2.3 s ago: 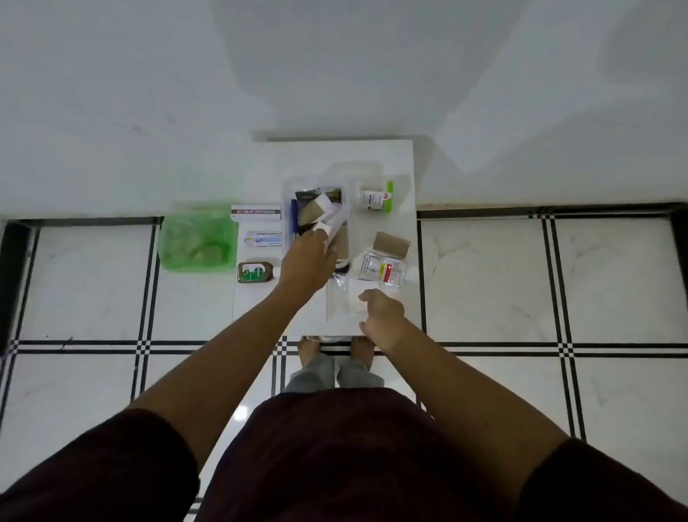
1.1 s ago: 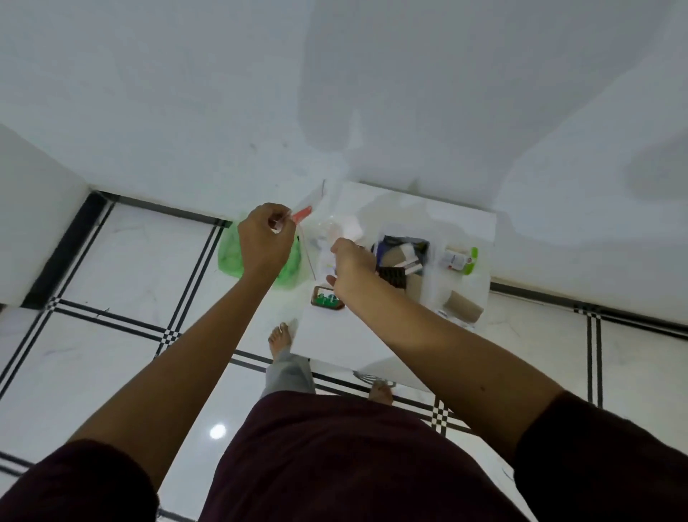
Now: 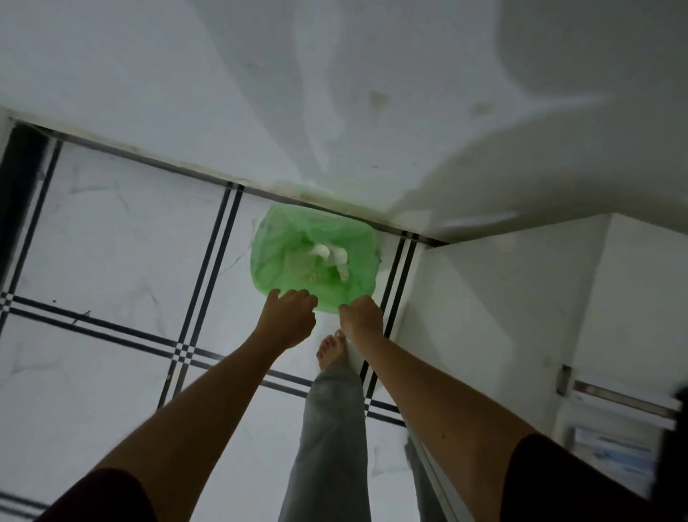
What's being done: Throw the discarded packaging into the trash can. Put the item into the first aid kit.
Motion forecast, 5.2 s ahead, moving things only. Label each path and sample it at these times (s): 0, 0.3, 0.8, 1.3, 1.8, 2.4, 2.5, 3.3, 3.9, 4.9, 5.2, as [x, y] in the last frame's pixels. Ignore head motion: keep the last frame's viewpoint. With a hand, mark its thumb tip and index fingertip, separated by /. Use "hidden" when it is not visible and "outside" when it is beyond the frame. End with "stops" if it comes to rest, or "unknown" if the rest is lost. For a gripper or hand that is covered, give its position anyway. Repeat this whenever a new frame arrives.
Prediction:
flat white box with maroon stripe: [626, 401] [626, 401] [626, 401] [626, 401] [626, 401] [681, 403] outside outside outside outside outside
left hand: [308, 313]/[310, 305] [342, 337]/[342, 324] outside outside outside [673, 432]/[654, 399] outside outside outside outside outside
right hand: [345, 308]/[351, 310] [380, 332]/[381, 322] outside outside outside outside outside outside outside outside outside

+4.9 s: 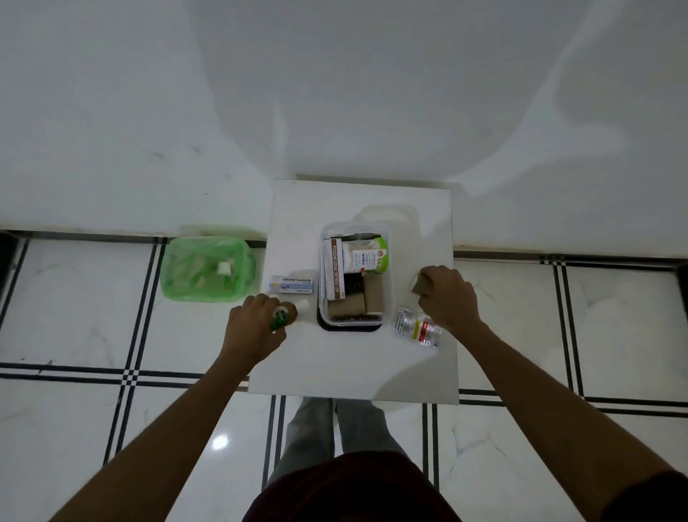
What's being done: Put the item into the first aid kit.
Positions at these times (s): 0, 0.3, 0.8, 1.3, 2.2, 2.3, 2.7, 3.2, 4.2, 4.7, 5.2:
flat white box with maroon stripe: [334, 268] [334, 268] [334, 268] [334, 268] [334, 268] [334, 268] [334, 268] [334, 268] [334, 268] [334, 268] [290, 263]
white bottle with green cap: [367, 257] [367, 257] [367, 257] [367, 257] [367, 257] [367, 257] [367, 257] [367, 257] [367, 257] [367, 257] [324, 256]
brown antiseptic bottle with green label: [283, 315] [315, 306] [351, 303] [354, 309] [353, 309] [353, 309] [353, 309] hidden hidden hidden hidden
tan bandage roll: [426, 285] [408, 266] [363, 273] [359, 281] [362, 281] [362, 281] [362, 281] [362, 281] hidden hidden hidden
small blue and white packet: [292, 284] [292, 284] [292, 284] [292, 284] [300, 286] [302, 287] [284, 295] [314, 249] [360, 282] [360, 282] [321, 285]
silver blister pack with red and yellow stripes: [418, 328] [418, 328] [418, 328] [418, 328] [410, 319] [410, 319] [425, 282] [349, 299] [354, 304] [354, 304] [317, 308]
clear plastic first aid box: [355, 276] [355, 276] [355, 276] [355, 276] [355, 276] [355, 276] [355, 276] [355, 276] [355, 276] [355, 276] [314, 279]
left hand: [277, 333]/[274, 312] [313, 321]/[315, 292] [351, 313]/[349, 286] [334, 312]/[340, 304] [289, 304]/[293, 276] [290, 304]/[293, 278] [288, 307]/[279, 310] [311, 250]/[313, 255] [340, 264]/[338, 246] [329, 288]/[334, 268] [281, 298]/[291, 272]
right hand: [426, 298]/[424, 279] [400, 281]/[402, 250] [364, 283]/[364, 269] [367, 282]/[366, 288] [398, 331]/[411, 302] [400, 328]/[410, 310] [428, 276]/[432, 272] [368, 298]/[375, 298] [377, 305]/[396, 278] [387, 297]/[392, 291] [375, 315]/[387, 328]

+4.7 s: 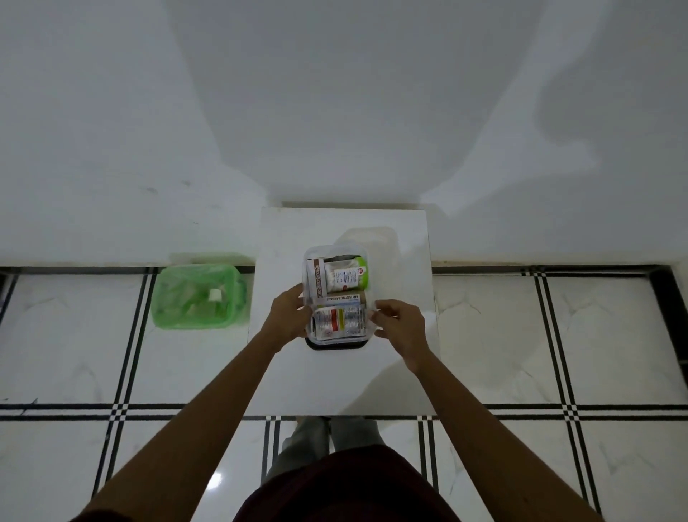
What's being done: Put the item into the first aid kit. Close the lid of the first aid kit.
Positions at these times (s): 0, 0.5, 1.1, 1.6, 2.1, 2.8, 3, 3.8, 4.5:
flat white box with maroon stripe: [317, 282] [277, 284] [295, 291] [303, 290] hidden hidden hidden hidden hidden
white bottle with green cap: [346, 276] [308, 276] [324, 284] hidden hidden hidden hidden hidden hidden
small blue and white packet: [343, 300] [306, 303] [323, 309] hidden hidden hidden hidden hidden hidden
silver blister pack with red and yellow stripes: [339, 321] [304, 325] [320, 330] [308, 334] hidden hidden hidden hidden hidden
clear plastic first aid box: [337, 295] [301, 298] [319, 304] [320, 305] hidden hidden hidden hidden hidden
black lid with green first aid label: [337, 305] [341, 306] [373, 298] [350, 292] [328, 297] [324, 301] stops
left hand: [315, 306]/[319, 287] [270, 317]/[278, 292] [290, 323]/[299, 298] [292, 309]/[291, 291] [298, 304]/[295, 304] [296, 318]/[287, 318] [298, 334]/[292, 337] [296, 327]/[292, 333] [290, 310]/[289, 317]
right hand: [370, 311]/[375, 306] [362, 330]/[373, 342] [385, 317]/[386, 303] [313, 326]/[327, 298] [298, 337]/[307, 311] [351, 314]/[360, 307] [349, 326]/[360, 318] [348, 324]/[355, 323] [354, 311]/[358, 316]

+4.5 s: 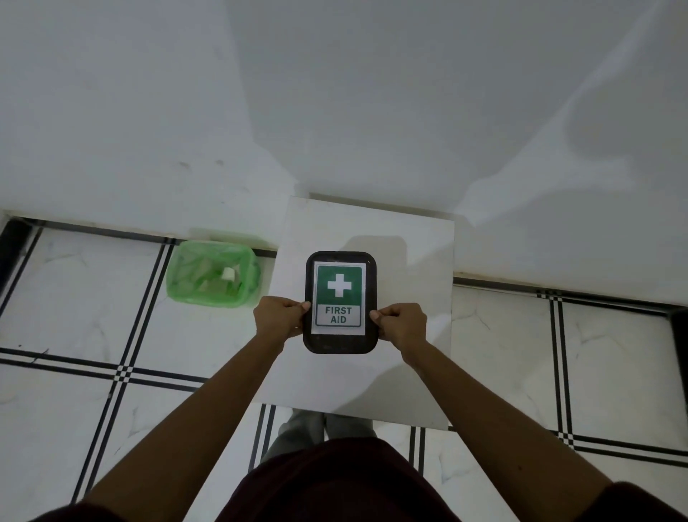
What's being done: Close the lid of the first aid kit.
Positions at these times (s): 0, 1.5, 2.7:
black lid with green first aid label: [341, 302] [342, 291] [341, 288]
left hand: [308, 306]/[306, 312] [315, 242]/[314, 247] [333, 285]/[326, 256]
right hand: [371, 316]/[374, 321] [370, 244]/[368, 252] [343, 296]/[357, 267]

